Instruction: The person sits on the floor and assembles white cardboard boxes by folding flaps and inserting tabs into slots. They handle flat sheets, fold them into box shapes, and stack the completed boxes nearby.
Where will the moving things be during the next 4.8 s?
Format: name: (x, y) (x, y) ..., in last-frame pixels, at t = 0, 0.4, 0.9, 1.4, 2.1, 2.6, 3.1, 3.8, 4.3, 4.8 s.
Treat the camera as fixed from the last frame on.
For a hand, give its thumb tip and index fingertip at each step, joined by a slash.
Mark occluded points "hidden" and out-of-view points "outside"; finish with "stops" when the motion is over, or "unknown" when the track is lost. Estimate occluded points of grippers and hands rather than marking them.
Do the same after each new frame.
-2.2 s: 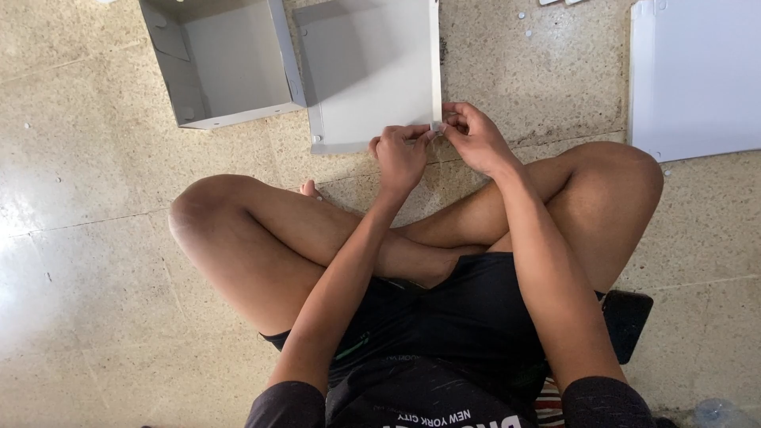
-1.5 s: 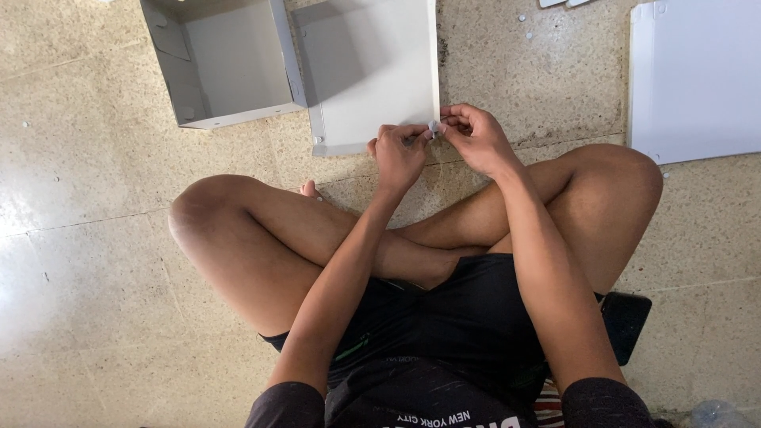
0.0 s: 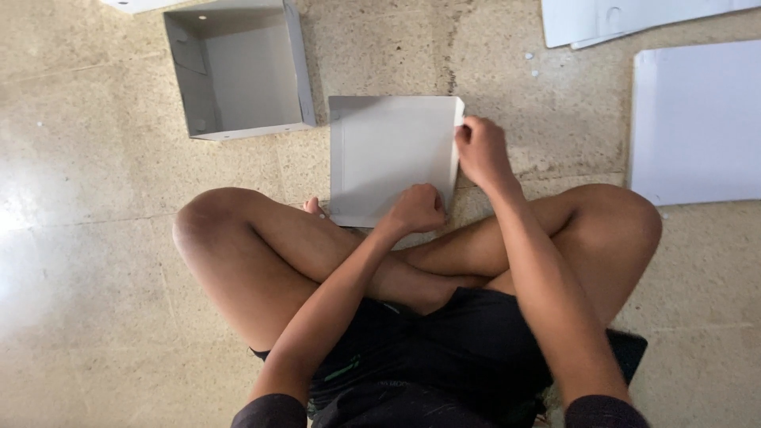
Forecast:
left hand: (440, 209)/(436, 218) (453, 93)/(453, 92) (444, 113)/(434, 92) (443, 115)/(425, 97) (448, 114)/(448, 107) (441, 108)/(444, 104) (443, 114)/(445, 106) (442, 112)/(444, 104) (441, 117)/(446, 106) (457, 143)/(465, 135)
right hand: (456, 128)/(460, 137) (450, 122)/(450, 110) (456, 114)/(453, 111) (450, 107)/(448, 108) (452, 108)/(450, 107) (448, 109)/(448, 107) (448, 113)/(449, 109) (447, 120)/(451, 98) (453, 125)/(442, 102) (469, 136)/(451, 112)

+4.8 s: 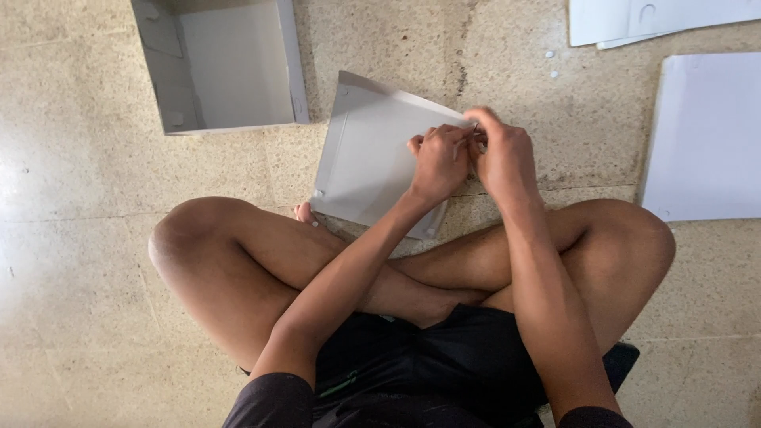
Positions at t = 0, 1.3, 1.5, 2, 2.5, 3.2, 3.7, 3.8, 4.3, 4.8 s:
shallow white cardboard box lid: (388, 155) (443, 109) (443, 107) (401, 98) (421, 123) (429, 132) (413, 130) (413, 132) (415, 146) (417, 155)
left hand: (465, 146)/(474, 138) (378, 183)/(376, 179) (376, 181)/(377, 179) (375, 201)/(371, 190) (357, 131)/(346, 95) (360, 100)/(364, 76) (350, 61)/(371, 61) (349, 62)/(365, 61) (338, 68)/(366, 77) (372, 79)/(372, 87)
right hand: (481, 143)/(463, 116) (496, 180)/(496, 177) (495, 177)/(493, 173) (489, 124)/(524, 101) (483, 133)/(499, 113) (495, 98)/(505, 75) (481, 74)/(476, 60) (483, 71)/(475, 61) (476, 75)/(457, 71) (474, 80)/(463, 87)

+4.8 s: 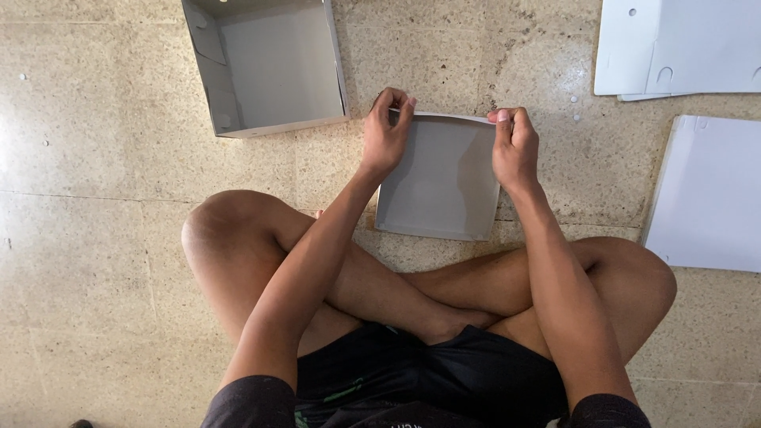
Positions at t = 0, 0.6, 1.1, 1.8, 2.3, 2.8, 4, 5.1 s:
shallow white cardboard box lid: (442, 175) (460, 139) (437, 144) (466, 113) (464, 106) (454, 106) (438, 109) (408, 136)
left hand: (411, 99)/(409, 106) (418, 97)/(402, 59) (491, 208)/(495, 190) (490, 195)/(491, 178) (474, 188)/(488, 173) (471, 181)/(474, 164) (470, 184)/(474, 177) (464, 191)/(461, 192)
right hand: (506, 112)/(493, 117) (542, 102)/(529, 96) (504, 177)/(502, 177) (497, 186)/(497, 185) (490, 183)/(485, 185) (484, 185)/(484, 184) (479, 188)/(478, 179) (473, 191)/(477, 194)

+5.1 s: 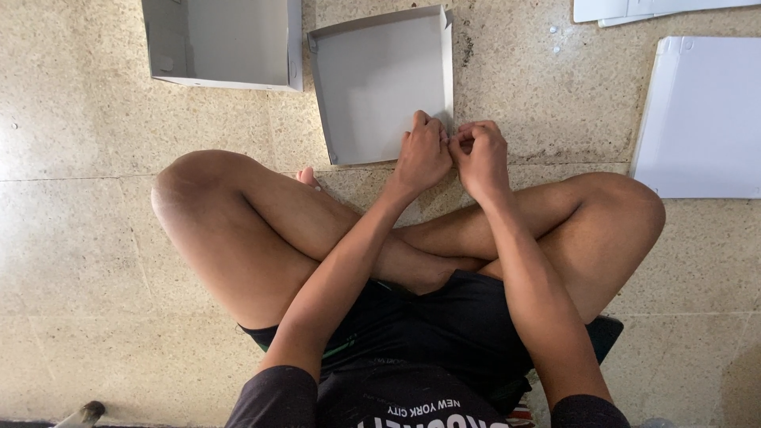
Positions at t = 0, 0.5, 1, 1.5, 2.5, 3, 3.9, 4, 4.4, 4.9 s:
shallow white cardboard box lid: (383, 88) (413, 67) (430, 103) (385, 124) (391, 128) (388, 129) (391, 134) (390, 131) (452, 86) (451, 85)
left hand: (445, 142)/(442, 143) (459, 143)/(449, 150) (456, 180)/(448, 184) (469, 89)/(457, 76) (458, 96)/(466, 87) (461, 97)/(464, 86) (471, 119)/(472, 102) (474, 127)/(480, 122) (467, 174)/(461, 174) (472, 166)/(461, 168)
right hand: (454, 140)/(458, 143) (465, 140)/(458, 145) (491, 104)/(505, 101) (468, 105)/(469, 85) (479, 98)/(476, 97) (471, 100)/(475, 96) (477, 111)/(491, 76) (475, 123)/(473, 103) (485, 180)/(482, 164) (483, 177)/(482, 167)

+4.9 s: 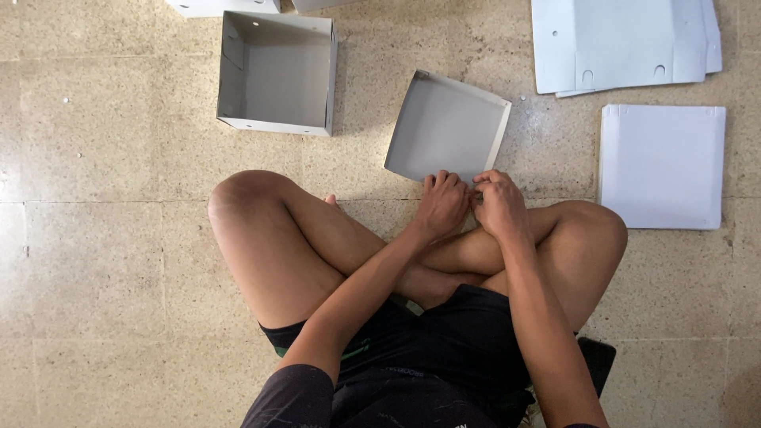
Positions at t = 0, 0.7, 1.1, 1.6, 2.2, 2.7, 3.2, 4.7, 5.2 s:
shallow white cardboard box lid: (448, 131) (444, 129) (437, 127) (438, 123) (439, 121) (441, 120) (439, 117) (425, 126) (428, 123)
left hand: (468, 194)/(459, 196) (384, 178)/(385, 158) (377, 176)/(382, 172) (380, 171)/(386, 172) (380, 174)/(392, 168) (393, 177)/(372, 126) (390, 165)/(382, 142) (390, 184)/(380, 153) (382, 167)/(361, 149)
right hand: (477, 204)/(476, 196) (474, 183)/(479, 187) (470, 185)/(473, 186) (466, 183)/(471, 180) (469, 180)/(474, 181) (454, 190)/(487, 149) (457, 178)/(476, 154) (456, 170)/(475, 146) (474, 162)/(510, 129)

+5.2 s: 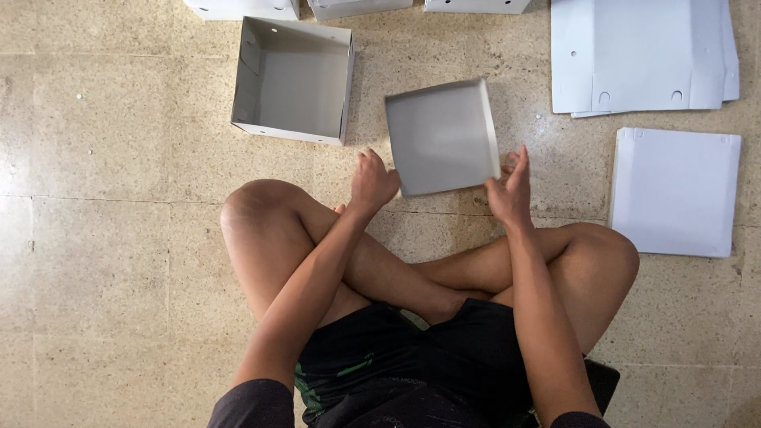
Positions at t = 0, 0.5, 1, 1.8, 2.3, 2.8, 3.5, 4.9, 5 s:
shallow white cardboard box lid: (442, 137) (446, 135) (436, 132) (439, 146) (438, 159) (556, 131) (455, 93) (429, 125) (432, 115)
deep white cardboard box base: (293, 81) (293, 81) (293, 81) (293, 81) (335, 96) (404, 117) (434, 148) (444, 192) (445, 190)
left hand: (394, 178)/(373, 159) (400, 186)/(394, 166) (411, 176)/(382, 159) (374, 133)/(347, 99) (364, 164)/(371, 151) (441, 187)/(439, 146) (422, 174)/(378, 120) (418, 173)/(440, 148) (421, 172)/(440, 143)
right hand: (487, 179)/(525, 147) (465, 182)/(492, 155) (464, 199)/(496, 151) (487, 169)/(497, 164) (479, 186)/(488, 174) (578, 178)/(584, 170) (506, 132)/(510, 109) (470, 200)/(467, 188) (477, 193)/(477, 185)

